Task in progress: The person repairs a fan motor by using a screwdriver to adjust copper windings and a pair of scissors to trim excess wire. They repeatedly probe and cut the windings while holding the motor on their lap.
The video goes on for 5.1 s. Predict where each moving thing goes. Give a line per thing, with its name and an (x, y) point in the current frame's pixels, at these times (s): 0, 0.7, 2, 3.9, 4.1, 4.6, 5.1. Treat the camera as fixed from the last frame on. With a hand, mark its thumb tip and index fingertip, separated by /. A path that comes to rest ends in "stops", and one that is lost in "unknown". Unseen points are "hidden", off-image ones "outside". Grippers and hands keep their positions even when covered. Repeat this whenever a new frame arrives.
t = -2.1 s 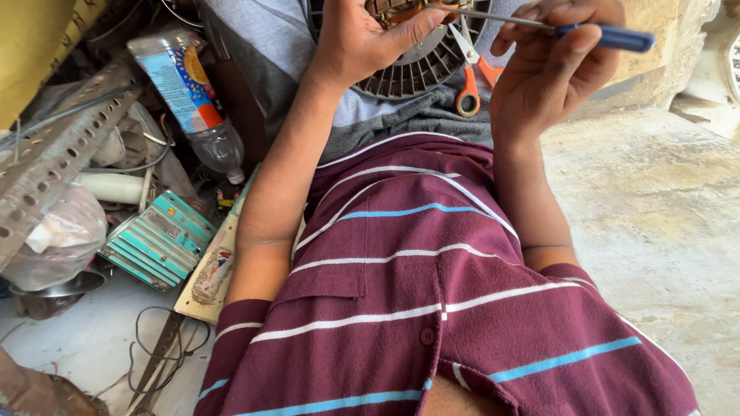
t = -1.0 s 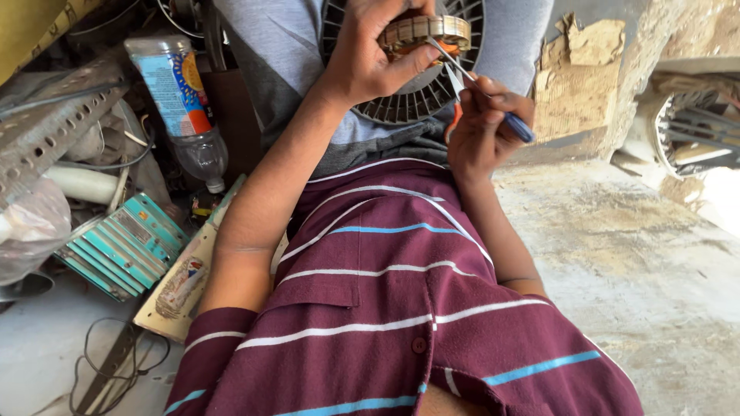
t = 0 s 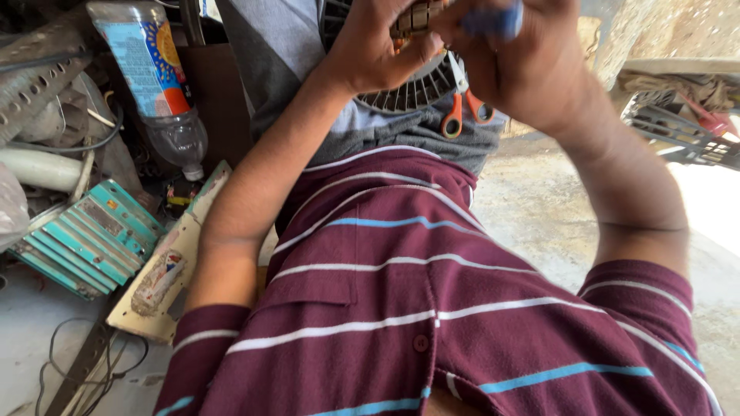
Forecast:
blue-handled screwdriver: (483, 23) (516, 12) (527, 55) hidden outside outside outside
motor stator with copper windings and shaft: (416, 20) (444, 33) (447, 29) (432, 41) (463, 38) (466, 20) (463, 28)
left hand: (444, 41)/(443, 14) (447, 46)/(447, 26) (444, 41)/(442, 18) (452, 11)/(447, 15) (475, 10)/outside (468, 40)/(454, 8) (466, 52)/(450, 29)
right hand: (457, 37)/(462, 36) (488, 25)/outside (686, 128)/(577, 133) (431, 2)/outside outside outside/(578, 38) outside/(550, 38)

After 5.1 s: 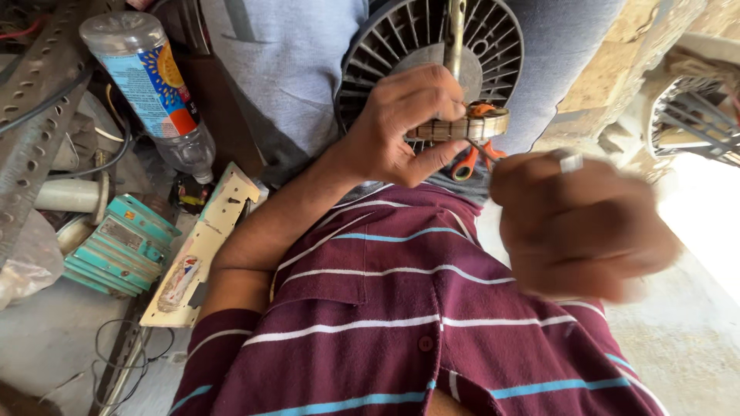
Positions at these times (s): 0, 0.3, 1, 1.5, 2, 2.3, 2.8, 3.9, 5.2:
blue-handled screwdriver: (490, 162) (478, 192) (554, 150) (529, 139) (540, 175) (538, 197) (525, 225) (536, 177) (527, 203)
motor stator with copper windings and shaft: (457, 126) (453, 135) (442, 153) (443, 143) (438, 131) (430, 132) (429, 142) hidden (445, 188)
left hand: (457, 147)/(443, 128) (457, 153)/(444, 130) (452, 162)/(441, 128) (437, 170)/(427, 148) (427, 147)/(424, 149) (424, 157)/(418, 151) (429, 149)/(423, 140) (524, 188)/(523, 178) (479, 162)/(467, 148)
right hand: (558, 311)/(506, 264) (577, 316)/(533, 270) outside/(704, 187) (639, 110)/(625, 148) (571, 179)/(583, 198) (539, 200)/(556, 209) (506, 243)/(518, 240) (543, 195)/(567, 166) (574, 180)/(534, 158)

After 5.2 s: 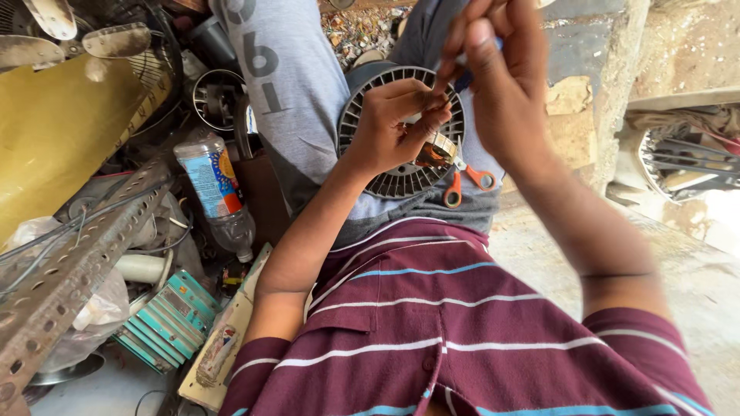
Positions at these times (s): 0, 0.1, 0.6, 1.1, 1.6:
blue-handled screwdriver: (460, 79) (464, 78) (489, 78) (563, 127) (599, 142)
motor stator with copper windings and shaft: (431, 146) (429, 132) (428, 138) (420, 121) (425, 141)
left hand: (452, 115)/(440, 107) (447, 148)/(434, 113) (452, 142)/(425, 121) (446, 143)/(416, 108) (431, 155)/(421, 145)
right hand: (471, 31)/(457, 49) (481, 29)/(466, 55) (479, 56)/(462, 76) (714, 171)/(648, 165) (642, 99)/(603, 108)

